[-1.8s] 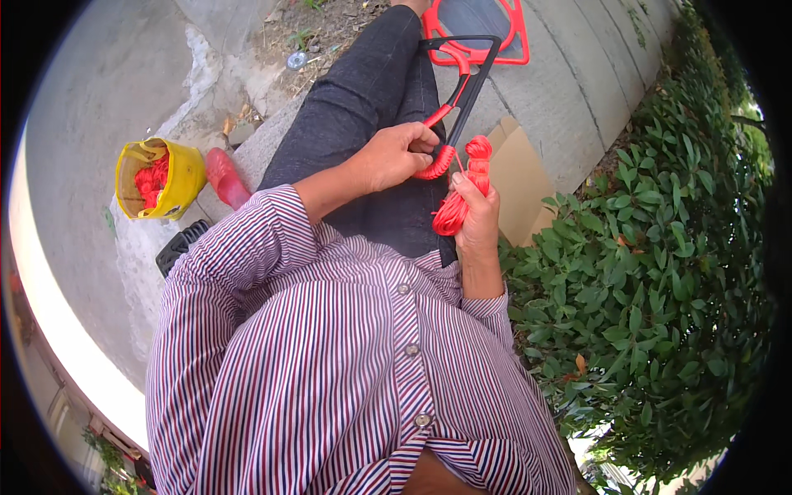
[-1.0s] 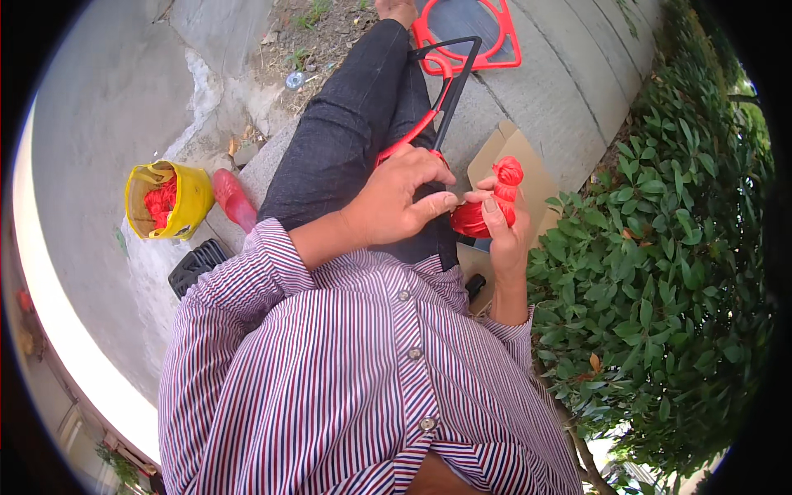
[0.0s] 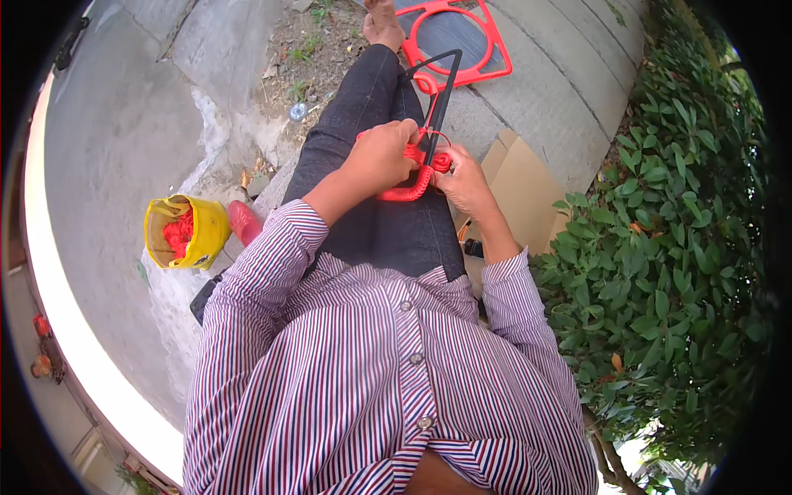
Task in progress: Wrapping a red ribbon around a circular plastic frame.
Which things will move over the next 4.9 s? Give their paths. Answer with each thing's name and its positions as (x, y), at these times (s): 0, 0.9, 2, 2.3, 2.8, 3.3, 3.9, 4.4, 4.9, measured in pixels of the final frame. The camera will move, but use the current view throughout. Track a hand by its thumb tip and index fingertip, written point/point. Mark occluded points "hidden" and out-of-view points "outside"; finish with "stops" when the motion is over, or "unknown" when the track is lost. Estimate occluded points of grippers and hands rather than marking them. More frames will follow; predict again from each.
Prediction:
bundle of red ribbon: (415, 155) (459, 215) (415, 168) (519, 173) (621, 320) (457, 222) (433, 164) (516, 385) (609, 369)
red and black plastic frame: (427, 124) (431, 140) (427, 130) (434, 127) (427, 133) (424, 133) (424, 133) (428, 137) (423, 132)
left hand: (408, 164)/(410, 145) (423, 183)/(427, 152) (393, 133)/(392, 134) (434, 146)/(435, 149) (421, 164)/(425, 170) (470, 241)/(468, 209) (412, 169)/(420, 148) (426, 167)/(434, 149) (452, 191)/(466, 154)
right hand: (426, 172)/(435, 155) (452, 203)/(443, 198) (433, 179)/(435, 158) (551, 187)/(543, 160) (651, 311)/(638, 284) (483, 214)/(458, 193) (437, 181)/(447, 159) (577, 369)/(554, 325) (672, 367)/(668, 343)

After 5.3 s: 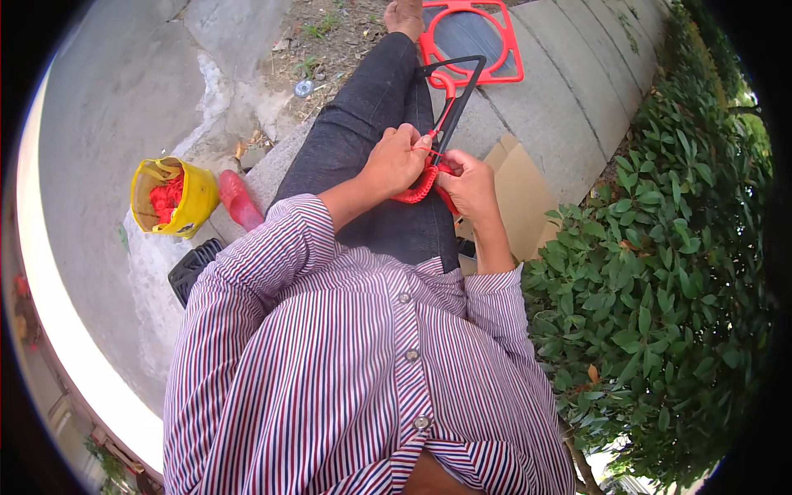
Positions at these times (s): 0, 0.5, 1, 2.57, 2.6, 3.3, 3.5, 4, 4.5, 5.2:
bundle of red ribbon: (443, 183) (482, 160) (582, 296) (488, 318) (496, 329) (484, 211) (443, 195) (469, 172) (585, 341) (415, 151)
left hand: (420, 143)/(413, 147) (436, 133)/(434, 138) (429, 156)/(430, 162) (431, 163)/(437, 150) (432, 164)/(438, 151) (429, 142)/(420, 142) (419, 155)/(412, 159) (432, 139)/(437, 146) (437, 170)/(440, 176) (402, 134)/(425, 123)
right hand: (434, 178)/(436, 162) (500, 164)/(508, 150) (622, 293)/(603, 261) (542, 306)/(522, 254) (544, 338)/(523, 282) (491, 224)/(495, 203) (436, 188)/(437, 175) (475, 183)/(488, 162) (629, 329)/(615, 308) (514, 198)/(494, 179)

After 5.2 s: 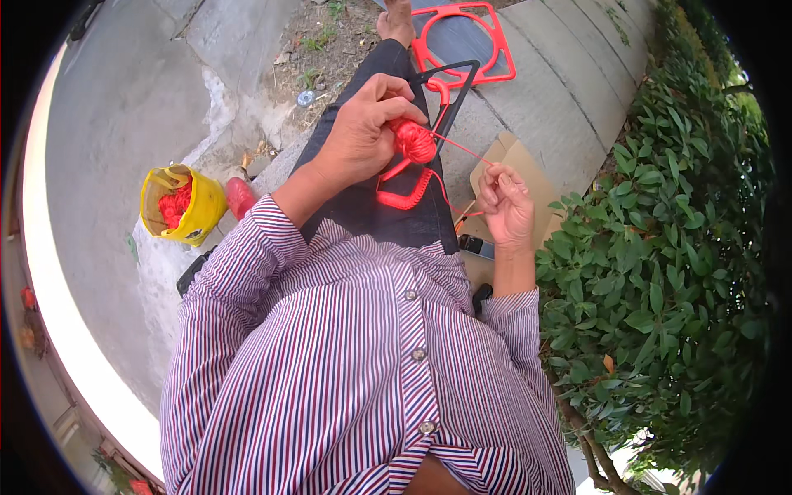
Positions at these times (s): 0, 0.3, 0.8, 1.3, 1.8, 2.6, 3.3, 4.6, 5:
bundle of red ribbon: (411, 139) (418, 169) (605, 270) (482, 206) (541, 247) (445, 155) (589, 260) (503, 218) (582, 361)
left hand: (398, 124)/(418, 112) (408, 166)/(411, 157) (426, 167)/(432, 156) (429, 168)/(433, 161) (450, 181)/(458, 137) (436, 130)/(432, 137) (424, 156)/(429, 163) (429, 167)/(436, 157) (433, 167)/(437, 151)
right hand: (510, 180)/(490, 164) (418, 184)/(426, 160) (624, 259)/(618, 238) (481, 197)/(468, 200) (579, 249)/(549, 227) (442, 177)/(463, 144) (612, 251)/(589, 236) (541, 241)/(557, 198) (658, 387)/(656, 291)

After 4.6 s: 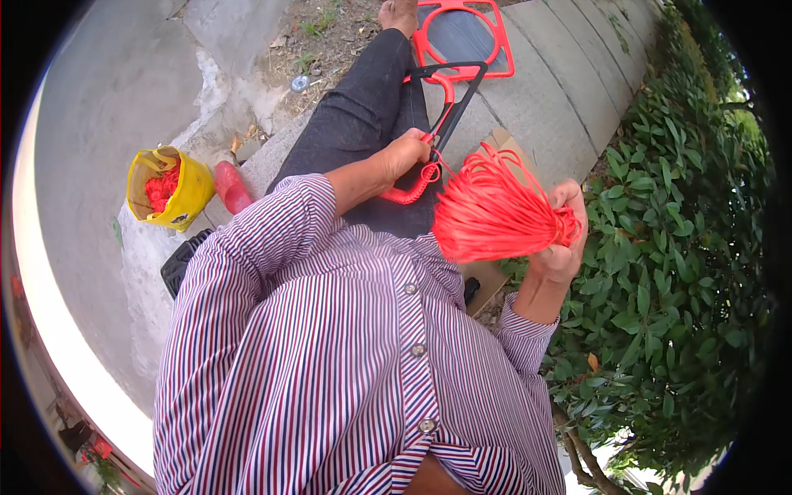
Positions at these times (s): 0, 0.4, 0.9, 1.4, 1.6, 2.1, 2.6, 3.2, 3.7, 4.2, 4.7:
bundle of red ribbon: (505, 215) (584, 360) (464, 191) (406, 148) (437, 144) (551, 290) (500, 209) (390, 149) (494, 143) (522, 315) (455, 186)
left hand: (426, 159)/(433, 150) (430, 160)/(434, 143) (406, 140)/(401, 138) (400, 119)/(400, 115) (436, 117)/(435, 113) (434, 142)/(435, 155) (471, 209)/(466, 170) (390, 151)/(399, 145) (421, 146)/(422, 133) (429, 157)/(435, 149) (410, 124)/(403, 128)
right hand: (542, 241)/(558, 199) (655, 386)/(657, 297) (468, 201)/(475, 184) (429, 167)/(439, 147) (428, 160)/(446, 135) (584, 274)/(552, 258) (534, 212)/(515, 192) (445, 168)/(448, 156) (520, 157)/(520, 137) (573, 329)/(565, 263) (463, 194)/(457, 177)

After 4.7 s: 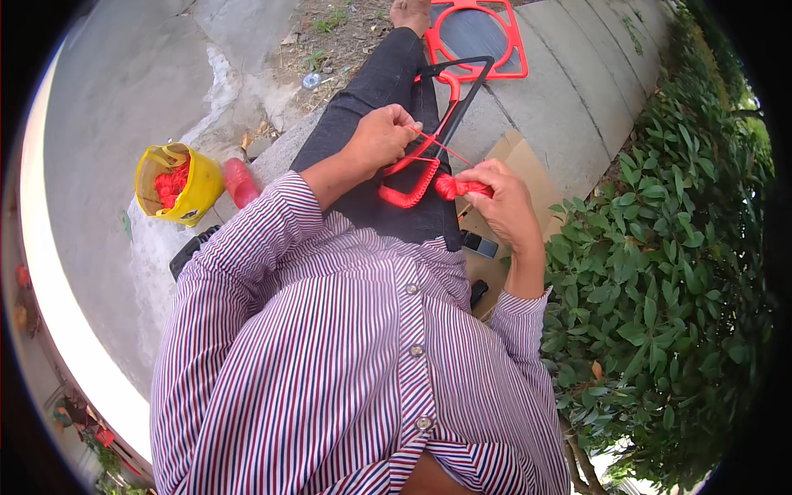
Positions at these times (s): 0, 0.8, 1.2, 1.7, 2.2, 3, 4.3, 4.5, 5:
bundle of red ribbon: (463, 188) (525, 161) (637, 317) (591, 293) (452, 158) (568, 214) (439, 182) (437, 174) (539, 163)
red and black plastic frame: (442, 127) (446, 130) (446, 130) (441, 125) (456, 94) (444, 130) (442, 130) (439, 121) (448, 127)
left hand: (419, 125)/(412, 128) (435, 134)/(434, 136) (444, 135)/(443, 146) (443, 143)/(439, 145) (462, 158)/(474, 133) (433, 159)/(443, 151) (420, 140)/(413, 152) (418, 141)/(409, 143) (442, 123)/(442, 120)
right hand: (471, 197)/(466, 179) (549, 169)/(555, 148) (670, 304)/(662, 287) (613, 284)/(607, 278) (501, 189)/(470, 173) (592, 250)/(593, 210) (439, 191)/(443, 174) (432, 171)/(441, 141) (554, 175)/(556, 151)

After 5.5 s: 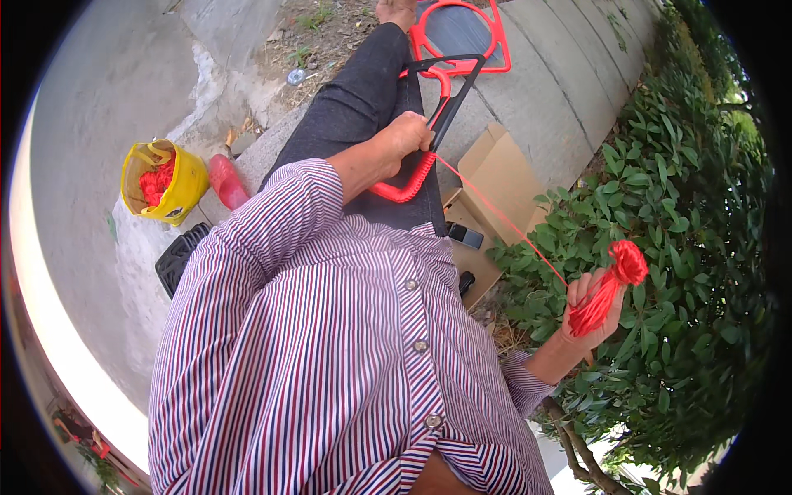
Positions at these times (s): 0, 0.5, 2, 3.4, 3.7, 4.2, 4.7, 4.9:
bundle of red ribbon: (606, 291) (461, 147) (465, 200) (417, 139) (556, 166) (599, 281) (465, 125) (307, 13)
red and black plastic frame: (436, 124) (437, 104) (442, 130) (441, 113) (436, 129) (440, 132) (429, 78) (429, 78)
left hand: (431, 142)/(431, 139) (461, 142)/(473, 131) (430, 155)/(433, 153) (426, 131)/(415, 124) (430, 122)/(426, 112) (439, 138)/(430, 136) (476, 127)/(485, 133) outside
right hand: (622, 285)/(610, 267) (498, 188)/(457, 171) (470, 189)/(460, 182) (416, 166)/(433, 138) (600, 178)/(582, 160) (634, 287)/(621, 260) (504, 179)/(450, 155) (522, 201)/(498, 172)

